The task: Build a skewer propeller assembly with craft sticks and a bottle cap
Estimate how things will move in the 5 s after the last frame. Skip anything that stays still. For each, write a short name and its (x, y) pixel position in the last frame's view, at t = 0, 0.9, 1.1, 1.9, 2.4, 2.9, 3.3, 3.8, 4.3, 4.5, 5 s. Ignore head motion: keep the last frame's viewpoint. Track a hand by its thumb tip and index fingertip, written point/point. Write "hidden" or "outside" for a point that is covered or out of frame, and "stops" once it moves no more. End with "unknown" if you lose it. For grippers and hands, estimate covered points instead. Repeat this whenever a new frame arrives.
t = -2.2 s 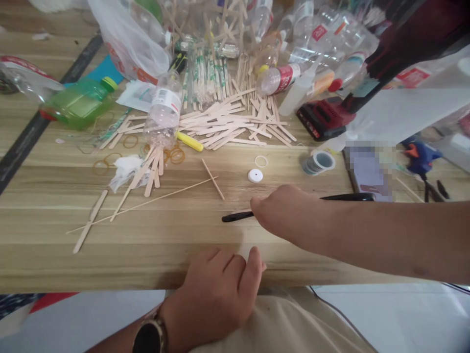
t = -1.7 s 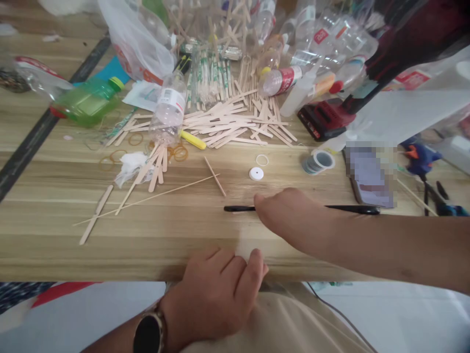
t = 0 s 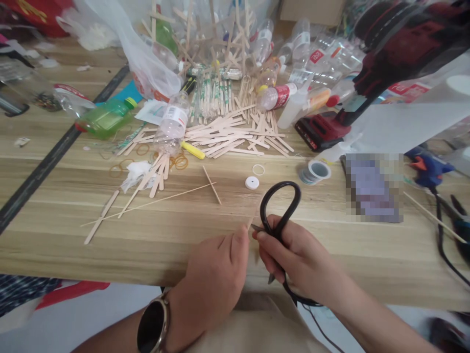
black scissors: (277, 245) (286, 265) (280, 251) (282, 263) (274, 253) (280, 256) (278, 250) (281, 257) (293, 262) (289, 270) (282, 266)
wooden craft stick: (248, 227) (250, 227) (250, 228) (247, 228) (246, 229) (247, 229) (248, 230) (251, 239) (239, 230) (243, 236) (251, 237)
left hand: (233, 246)/(246, 230) (234, 251)/(250, 236) (235, 254)/(249, 234) (232, 252)/(247, 235) (229, 252)/(242, 232) (231, 251)/(244, 235) (240, 248)/(246, 229) (248, 239)/(253, 230) (245, 234)/(237, 245) (241, 236)/(243, 243) (238, 246)/(248, 249)
right hand: (259, 230)/(263, 252) (266, 236)/(260, 246) (263, 235)/(263, 253) (262, 236)/(257, 246) (253, 235)/(262, 258) (260, 238)/(260, 252) (255, 233)/(266, 257) (261, 244)/(264, 262) (271, 248)/(272, 275) (264, 253)/(268, 278) (260, 248)/(264, 274)

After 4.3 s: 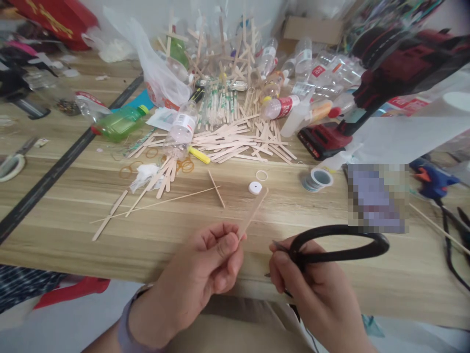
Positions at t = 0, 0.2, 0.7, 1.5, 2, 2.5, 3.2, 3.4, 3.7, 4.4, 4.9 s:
black scissors: (296, 265) (291, 272) (285, 268) (294, 275) (288, 268) (284, 257) (279, 259) (284, 276) (281, 274) (275, 260) (276, 258)
wooden craft stick: (244, 229) (248, 237) (255, 238) (265, 254) (258, 248) (250, 238) (248, 241) (250, 242) (248, 241) stops
left hand: (249, 233)/(241, 245) (245, 236)/(247, 244) (242, 246)/(252, 251) (253, 273)/(260, 257) (247, 267)/(256, 258) (241, 255)/(248, 261) (238, 258)/(243, 271) (240, 260)/(247, 269) (239, 257)/(245, 268) (236, 253)/(242, 263) (238, 257)/(245, 265)
right hand: (274, 250)/(275, 277) (267, 255)/(271, 280) (264, 250)/(267, 276) (269, 264)/(264, 269) (267, 255)/(267, 278) (266, 247)/(259, 258) (258, 245)/(263, 270) (267, 250)/(257, 258) (255, 246)/(265, 278) (256, 243)/(258, 263) (256, 245)/(262, 271)

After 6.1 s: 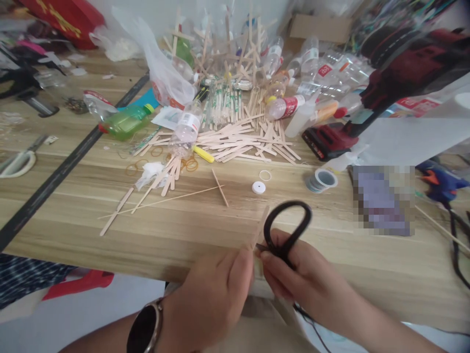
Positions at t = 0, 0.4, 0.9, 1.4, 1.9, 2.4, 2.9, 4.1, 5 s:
black scissors: (285, 262) (289, 259) (286, 267) (294, 247) (285, 243) (284, 244) (283, 250) (280, 246) (290, 248)
wooden craft stick: (254, 244) (257, 241) (257, 237) (245, 210) (254, 224) (255, 225) (254, 230) (251, 231) (234, 214)
left hand: (247, 266)/(253, 253) (249, 260)/(256, 254) (256, 245)/(259, 254) (247, 216)/(250, 238) (252, 230)/(258, 247) (250, 232)/(250, 256) (246, 241)/(252, 240) (236, 245)/(248, 237) (231, 216)/(237, 214)
right hand: (263, 247)/(267, 270) (266, 245)/(269, 269) (273, 244)/(260, 241) (271, 236)/(279, 265) (267, 236)/(270, 251) (267, 237)/(267, 248) (270, 235)/(264, 248) (262, 234)/(260, 250) (270, 240)/(262, 243)

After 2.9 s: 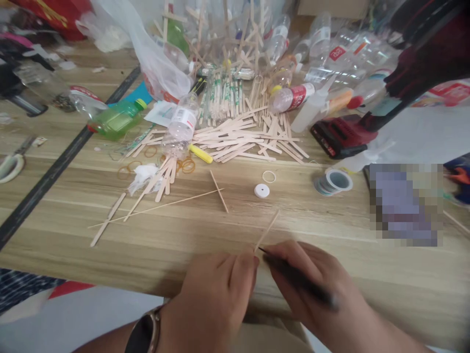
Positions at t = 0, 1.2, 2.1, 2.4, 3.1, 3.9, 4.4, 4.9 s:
wooden craft stick: (257, 247) (253, 246) (234, 228) (242, 234) (250, 243) (258, 251) (255, 246) (254, 243)
left hand: (248, 263)/(255, 258) (237, 265)/(250, 252) (230, 231)/(238, 227) (237, 244)/(234, 268) (243, 256)/(246, 274) (252, 271)/(256, 252) (244, 265)/(252, 247) (241, 259)/(251, 248)
right hand: (276, 255)/(269, 270) (267, 252)/(264, 269) (276, 263)/(266, 266) (271, 249)/(273, 273) (283, 255)/(262, 251) (266, 255)/(281, 294) (256, 251)/(276, 293) (273, 248)/(265, 261)

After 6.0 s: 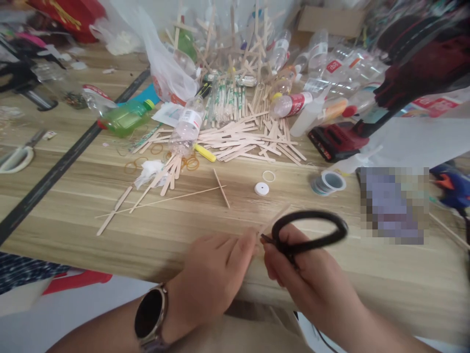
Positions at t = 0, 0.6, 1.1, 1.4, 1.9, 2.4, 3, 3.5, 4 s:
black scissors: (291, 257) (304, 260) (288, 255) (285, 254) (289, 267) (288, 269) (285, 265) (286, 263) (312, 239)
wooden craft stick: (260, 235) (250, 220) (252, 229) (252, 230) (256, 236) (255, 239) (254, 233) (254, 232) (245, 226)
left hand: (250, 252)/(259, 234) (249, 221)/(255, 233) (250, 236)/(253, 253) (246, 239)/(252, 253) (251, 254)/(257, 247) (246, 249)/(253, 244) (243, 251)/(252, 239) (244, 247)/(253, 236) (242, 228)/(244, 241)
right hand: (266, 240)/(274, 268) (277, 245)/(284, 276) (266, 242)/(268, 260) (267, 240)/(266, 256) (280, 249)/(262, 247) (276, 248)/(261, 249) (261, 239)/(267, 266) (264, 240)/(261, 251) (287, 230)/(299, 248)

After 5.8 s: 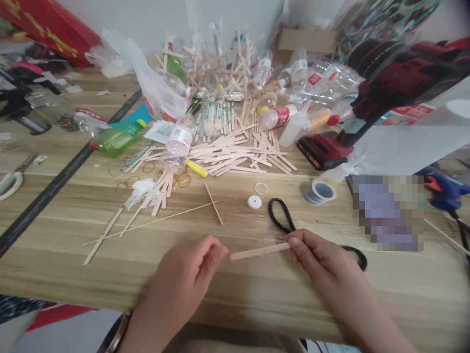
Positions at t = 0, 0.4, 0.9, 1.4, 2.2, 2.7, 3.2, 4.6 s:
wooden craft stick: (266, 250) (251, 257) (250, 255) (265, 252) (270, 242) (239, 246) (239, 246) (243, 225)
wooden craft stick: (214, 204) (214, 204) (257, 245) (254, 272) (243, 251) (238, 226) (247, 211) (228, 222)
thin bamboo skewer: (152, 223) (153, 222) (183, 254) (197, 297) (246, 250) (233, 231) (225, 227) (235, 241)
left hand: (219, 243)/(215, 261) (203, 206)/(203, 210) (235, 242)/(246, 250) (250, 272)/(265, 288) (245, 245)/(255, 252) (235, 224)/(241, 239) (225, 225)/(233, 238) (226, 241)/(248, 251)
right hand: (287, 237)/(293, 260) (270, 243)/(274, 263) (268, 253)/(252, 226) (248, 279)/(223, 258) (243, 253)/(218, 235) (243, 226)/(228, 220) (253, 215)/(248, 208) (248, 223)/(249, 250)

